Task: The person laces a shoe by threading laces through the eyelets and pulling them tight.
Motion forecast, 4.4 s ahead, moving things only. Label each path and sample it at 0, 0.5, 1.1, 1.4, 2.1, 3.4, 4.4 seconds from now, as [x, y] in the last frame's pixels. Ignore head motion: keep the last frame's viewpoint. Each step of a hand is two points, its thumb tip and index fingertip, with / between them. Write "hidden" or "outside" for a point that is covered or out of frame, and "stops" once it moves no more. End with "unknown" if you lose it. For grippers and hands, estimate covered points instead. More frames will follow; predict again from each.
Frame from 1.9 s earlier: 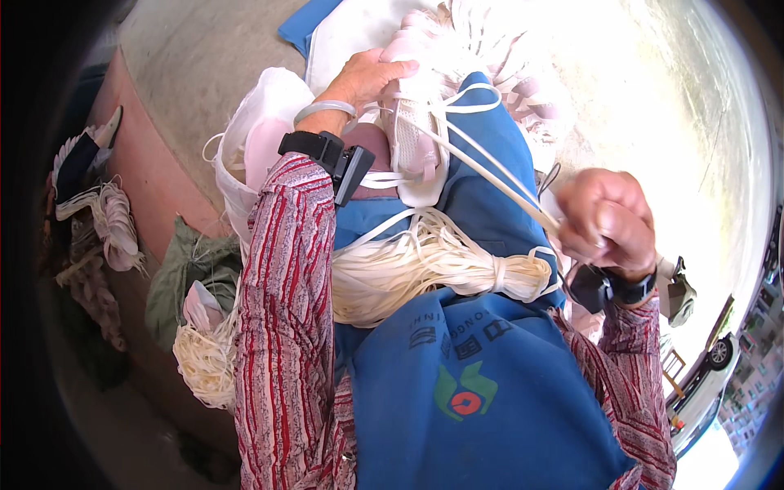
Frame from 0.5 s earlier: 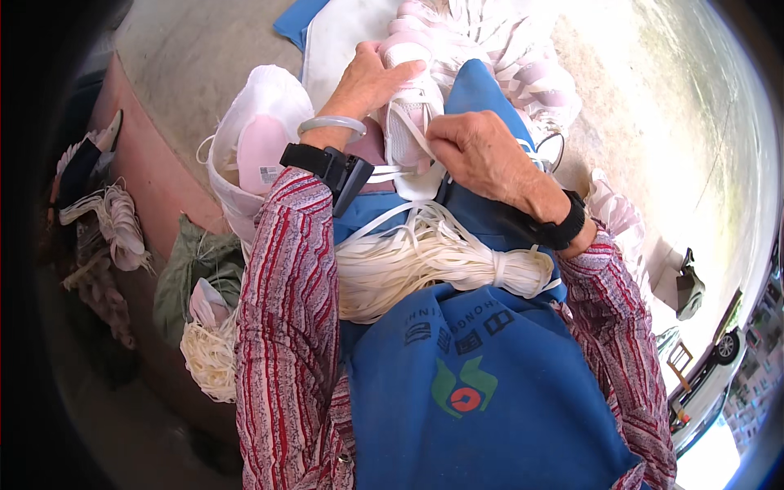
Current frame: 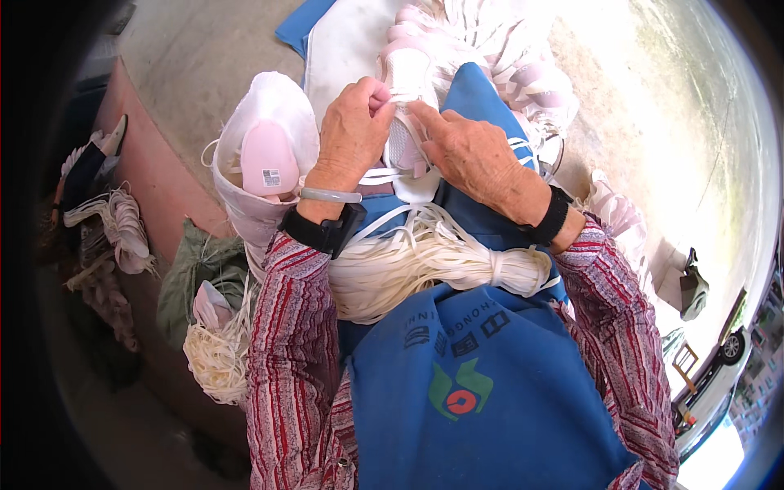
white flat shoelace: [408, 115] [410, 118] [413, 123] [408, 138] [410, 129] [397, 111] [410, 115]
left hand: [391, 104]/[383, 97] [389, 108]/[381, 102] [388, 124]/[380, 145] [401, 128]/[409, 148] [404, 164]/[402, 166] [168, 247]/[186, 270] [371, 118]/[366, 121]
right hand: [432, 147]/[421, 109] [440, 161]/[447, 139] [442, 184]/[458, 181] [395, 245]/[410, 240] [431, 148]/[427, 153] [497, 118]/[499, 140] [455, 133]/[447, 119]

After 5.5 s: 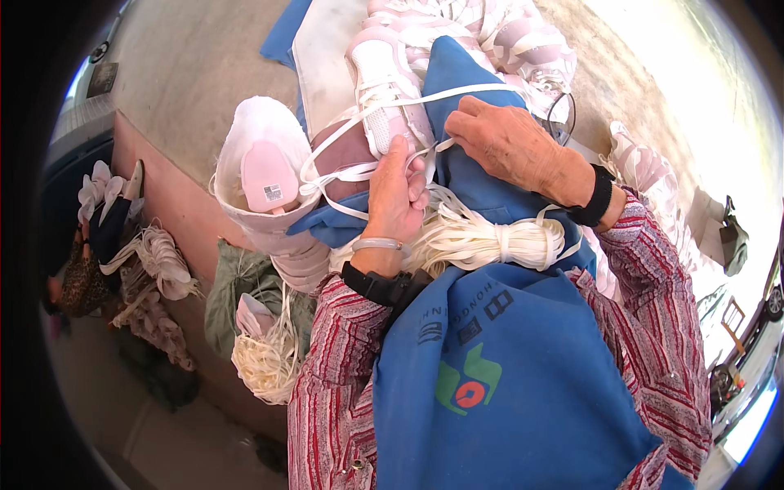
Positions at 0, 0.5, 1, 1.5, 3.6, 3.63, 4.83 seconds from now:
left hand: [396, 139]/[410, 149] [393, 172]/[407, 175] [358, 144]/[362, 142] [353, 127]/[356, 130] [362, 122]/[346, 109] [368, 125]/[350, 111] [365, 115]/[365, 110]
right hand: [467, 141]/[467, 137] [475, 139]/[470, 131] [470, 136]/[468, 134] [426, 94]/[429, 92] [422, 94]/[420, 92] [422, 92]/[419, 90] [414, 99]/[420, 97]

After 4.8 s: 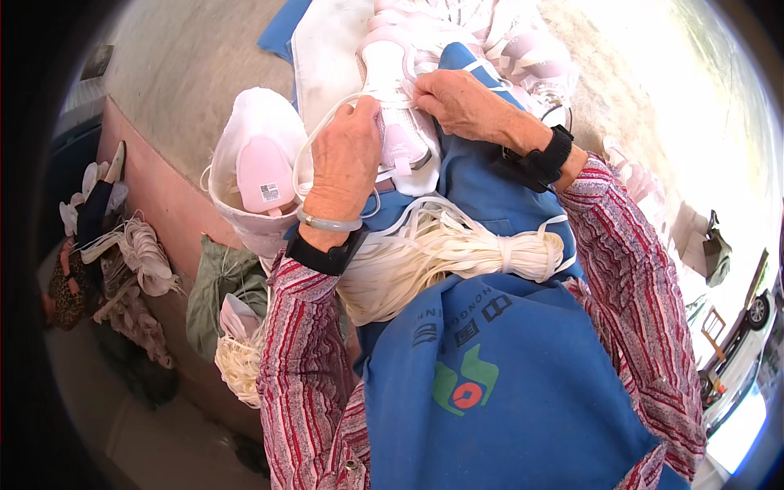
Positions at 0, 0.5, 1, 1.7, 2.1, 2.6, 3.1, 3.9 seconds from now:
white and pink shoe upper: [397, 105] [398, 105] [392, 79] [395, 102] stops
white flat shoelace: [394, 100] [398, 101] [379, 97] [389, 96] [394, 103] [397, 100] [394, 98] [393, 95]
left hand: [369, 118]/[369, 113] [379, 116]/[377, 111] [428, 121]/[423, 111] [396, 137]/[396, 129] [390, 141]/[389, 132] [379, 135]/[378, 124] [381, 130]/[380, 124] [386, 120]/[379, 115]
right hand: [420, 105]/[425, 104] [428, 133]/[441, 121] [429, 117]/[435, 100] [430, 119]/[429, 112] [438, 214]/[436, 206] [434, 196]/[433, 192] [425, 117]/[416, 111] [416, 121]/[418, 112]

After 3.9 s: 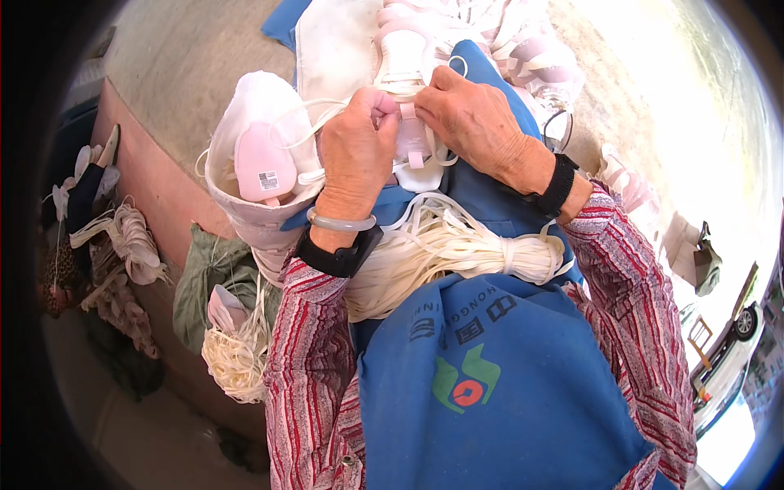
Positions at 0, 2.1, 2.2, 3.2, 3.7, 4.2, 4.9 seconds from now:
white flat shoelace: [403, 88] [401, 94] [401, 95] [388, 90] [377, 99] [393, 108] [395, 120]
left hand: [394, 114]/[387, 108] [390, 115]/[385, 115] [391, 115]/[385, 114] [382, 113]/[381, 114] [253, 112]/[258, 129] [127, 225]/[124, 220] [139, 245]/[145, 232]
right hand: [425, 117]/[428, 108] [421, 106]/[425, 110] [423, 105]/[426, 108] [418, 122]/[404, 106] [391, 188]/[390, 178] [578, 99]/[582, 122] [494, 90]/[490, 78]

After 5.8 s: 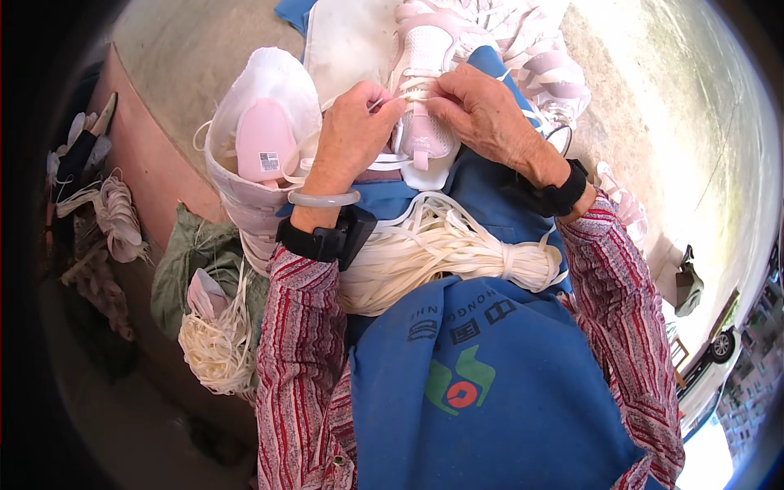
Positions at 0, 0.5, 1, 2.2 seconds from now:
left hand: [398, 103]/[386, 109] [378, 106]/[363, 111] [399, 101]/[393, 91] [398, 119]/[384, 116]
right hand: [434, 102]/[438, 99] [458, 92]/[465, 95] [446, 113]/[457, 107] [441, 123]/[444, 112]

